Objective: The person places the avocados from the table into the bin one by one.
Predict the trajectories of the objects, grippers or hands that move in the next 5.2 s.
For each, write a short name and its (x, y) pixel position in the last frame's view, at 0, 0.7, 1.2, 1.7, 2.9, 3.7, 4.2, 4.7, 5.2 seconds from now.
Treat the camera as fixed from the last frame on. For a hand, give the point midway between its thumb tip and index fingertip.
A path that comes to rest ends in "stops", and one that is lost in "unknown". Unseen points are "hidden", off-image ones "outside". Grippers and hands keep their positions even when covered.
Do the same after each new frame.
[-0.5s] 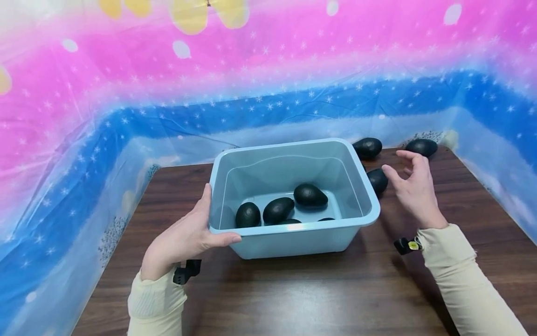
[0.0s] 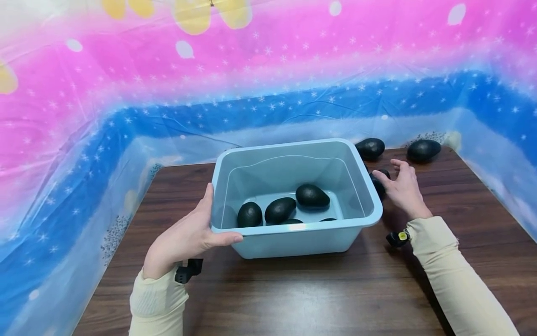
dark green avocado: (380, 183) (379, 178) (382, 178) (391, 167) (400, 137) (375, 150) (363, 159) (355, 164) (339, 202)
right hand: (374, 165) (369, 171) (370, 170) (385, 157) (397, 135) (372, 150) (358, 158) (350, 164) (344, 169)

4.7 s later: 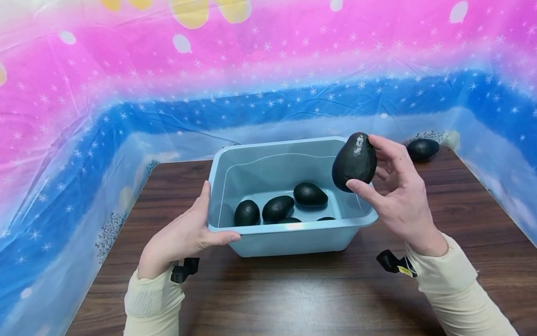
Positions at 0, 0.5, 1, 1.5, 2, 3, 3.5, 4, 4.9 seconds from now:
dark green avocado: (354, 163) (338, 201) (317, 207) stops
right hand: (349, 163) (343, 168) (369, 152) (374, 147) (355, 171) unknown

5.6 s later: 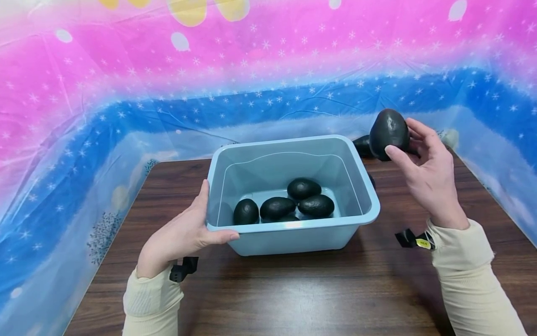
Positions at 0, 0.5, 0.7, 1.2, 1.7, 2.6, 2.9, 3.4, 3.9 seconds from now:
dark green avocado: (389, 134) (377, 139) (370, 142) (355, 151) (318, 205) (291, 202) stops
right hand: (385, 138) (375, 143) (367, 146) (355, 157) (353, 156) (375, 146) (366, 157) (357, 172) (357, 177)

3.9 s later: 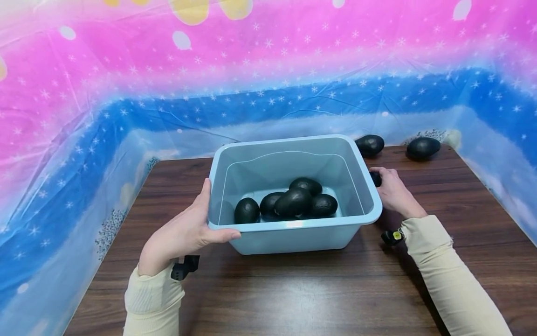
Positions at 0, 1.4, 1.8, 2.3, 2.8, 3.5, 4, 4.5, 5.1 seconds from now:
dark green avocado: (375, 178) (385, 155) (396, 140) (392, 135) (369, 147) (335, 194) (326, 181) stops
right hand: (359, 177) (378, 149) (389, 136) (388, 137) (368, 148) (362, 155) (385, 144) (421, 124) (416, 129)

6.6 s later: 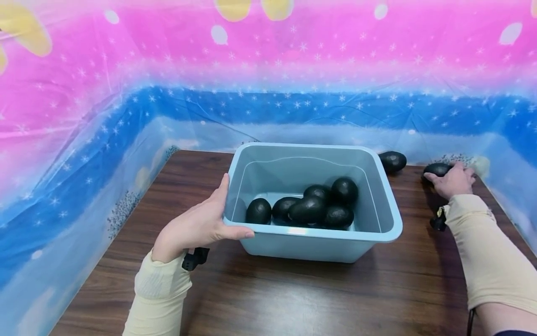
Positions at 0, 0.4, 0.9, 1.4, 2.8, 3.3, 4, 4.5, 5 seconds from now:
dark green avocado: (439, 174) (443, 169) (447, 142) (424, 122) (354, 178) (345, 211) stops
right hand: (428, 167) (432, 163) (432, 138) (410, 122) (357, 149) (372, 140) (396, 128) (388, 139) (382, 157)

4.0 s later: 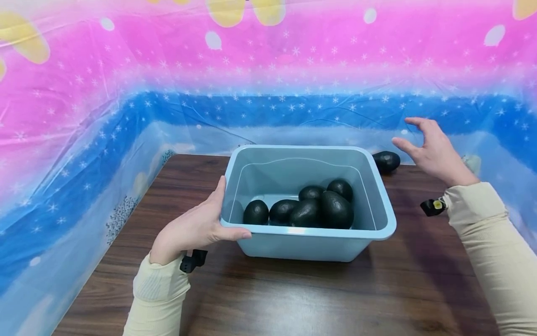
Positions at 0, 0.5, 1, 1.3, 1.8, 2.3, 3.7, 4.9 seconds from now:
dark green avocado: (385, 161) (385, 161) (385, 161) (384, 161) (384, 164) (386, 165) (367, 126) (280, 190)
right hand: (387, 129) (381, 139) (376, 157) (377, 159) (373, 164) (375, 162) (360, 128) (353, 136)

